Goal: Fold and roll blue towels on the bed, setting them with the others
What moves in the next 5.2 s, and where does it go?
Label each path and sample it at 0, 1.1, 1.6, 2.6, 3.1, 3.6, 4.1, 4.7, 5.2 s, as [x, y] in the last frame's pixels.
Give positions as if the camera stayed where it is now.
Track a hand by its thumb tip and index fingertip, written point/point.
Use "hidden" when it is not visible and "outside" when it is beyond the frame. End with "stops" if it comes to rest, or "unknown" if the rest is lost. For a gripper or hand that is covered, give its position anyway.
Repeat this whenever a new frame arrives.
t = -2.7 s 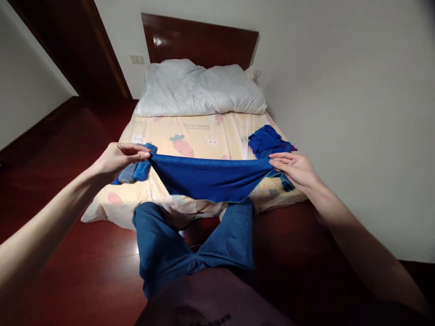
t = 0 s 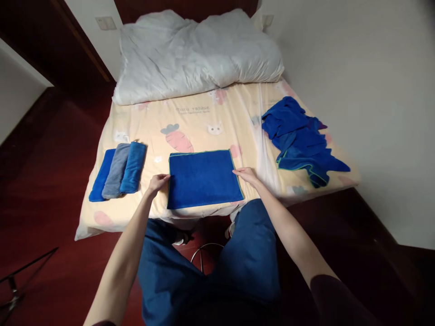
blue towel with green trim: [204, 178] [204, 178] [204, 177] [201, 160] [203, 160] [201, 158] [202, 159] [201, 163] [201, 163]
left hand: [173, 175]/[170, 178] [174, 152]/[173, 152] [174, 153]/[173, 153] [197, 149]/[192, 144] [192, 150]/[184, 142] [209, 170]/[204, 158] [207, 177]/[202, 165] [179, 188]/[172, 176] [170, 203]/[167, 195]
right hand: [231, 171]/[235, 173] [228, 149]/[229, 151] [225, 148]/[229, 148] [207, 148]/[207, 141] [217, 148]/[219, 139] [203, 166]/[203, 156] [205, 172]/[208, 161] [231, 174]/[235, 165] [243, 182]/[240, 178]

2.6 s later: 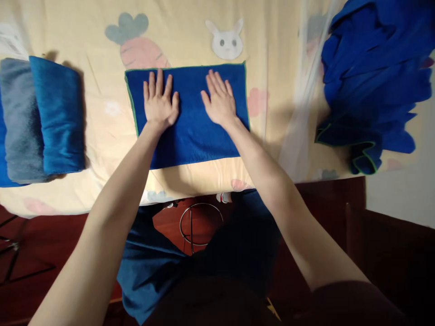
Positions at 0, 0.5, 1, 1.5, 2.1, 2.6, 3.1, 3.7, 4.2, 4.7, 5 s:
blue towel with green trim: [190, 114] [195, 115] [192, 114] [192, 117] [190, 125] [190, 125] [190, 125] [191, 129] [193, 133] [193, 136] [194, 138]
left hand: [183, 94]/[174, 78] [173, 96]/[156, 73] [203, 138]/[197, 114] [200, 153]/[191, 129] [152, 172]/[137, 149] [141, 190]/[136, 176] [140, 175]/[151, 164] [138, 173]/[141, 169] [142, 180]/[145, 166] [142, 182]/[144, 165] [139, 180]/[142, 166]
right hand: [203, 91]/[204, 75] [222, 92]/[228, 73] [194, 130]/[195, 108] [198, 143]/[203, 121] [241, 150]/[249, 131] [255, 161]/[252, 154] [250, 160]/[244, 150] [252, 162]/[247, 161] [253, 167]/[241, 155] stops

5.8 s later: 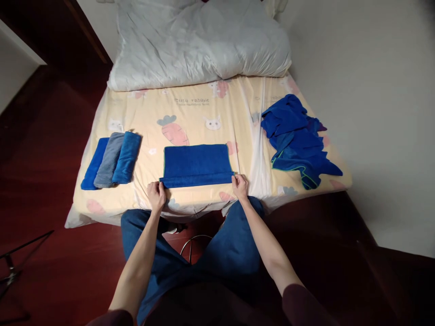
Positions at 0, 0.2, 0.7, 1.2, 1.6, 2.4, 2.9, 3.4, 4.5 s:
left hand: [161, 183]/[162, 186] [161, 183]/[162, 187] [162, 183]/[162, 188] [159, 184]/[161, 188] [161, 183]/[162, 189] [172, 188]/[172, 183] [171, 186]/[172, 177] [165, 188]/[168, 178] [162, 183]/[162, 177]

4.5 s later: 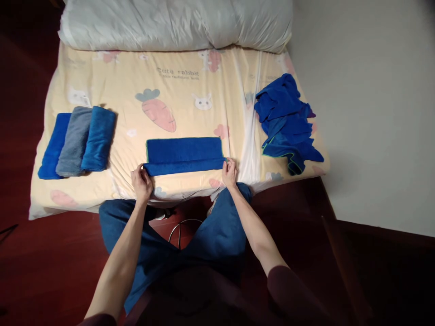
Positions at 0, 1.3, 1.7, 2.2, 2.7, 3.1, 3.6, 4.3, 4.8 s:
left hand: [144, 171]/[144, 165] [156, 178]/[158, 164] [153, 176]/[155, 164] [151, 177]/[153, 171] [149, 173]/[148, 168] [144, 172]/[141, 168] [144, 171]/[143, 169] [147, 173]/[146, 167] [161, 176]/[160, 163]
right hand: [225, 163]/[225, 158] [220, 172]/[217, 161] [222, 169]/[217, 160] [224, 170]/[219, 165] [224, 167]/[222, 162] [225, 163]/[227, 159] [226, 163]/[227, 159] [229, 163]/[229, 159] [219, 169]/[216, 161]

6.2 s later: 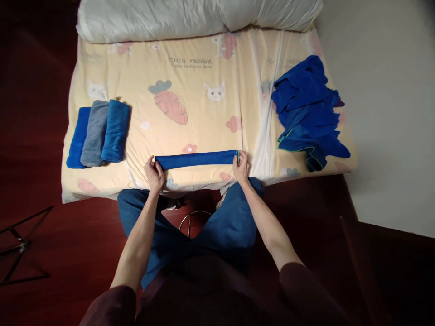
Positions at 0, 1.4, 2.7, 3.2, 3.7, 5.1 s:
blue towel with green trim: [197, 159] [199, 160] [187, 156] [115, 148] [17, 160] [81, 151]
left hand: [157, 163]/[153, 156] [180, 175]/[174, 161] [157, 145]/[154, 146] [38, 138]/[59, 117] outside [3, 153]/outside
right hand: [236, 157]/[238, 151] [214, 168]/[212, 156] [217, 169]/[214, 163] [147, 172]/[150, 163] [71, 180]/[82, 173] [110, 169]/[114, 144]

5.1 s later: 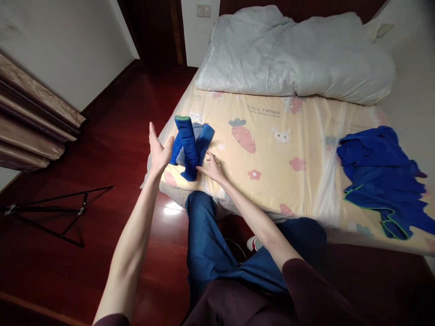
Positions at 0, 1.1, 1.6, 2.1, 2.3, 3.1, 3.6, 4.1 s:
blue towel with green trim: [188, 149] [198, 153] stops
blue towel: hidden [409, 152] [411, 153] outside outside [310, 204] [307, 200] [307, 213]
right hand: [198, 167]/[206, 150] [369, 169]/[375, 163] [388, 152]/[390, 148] [414, 158]/[411, 151] [338, 190]/[331, 185] [240, 253]/[233, 238] [247, 250]/[239, 243] [266, 228]/[251, 229]

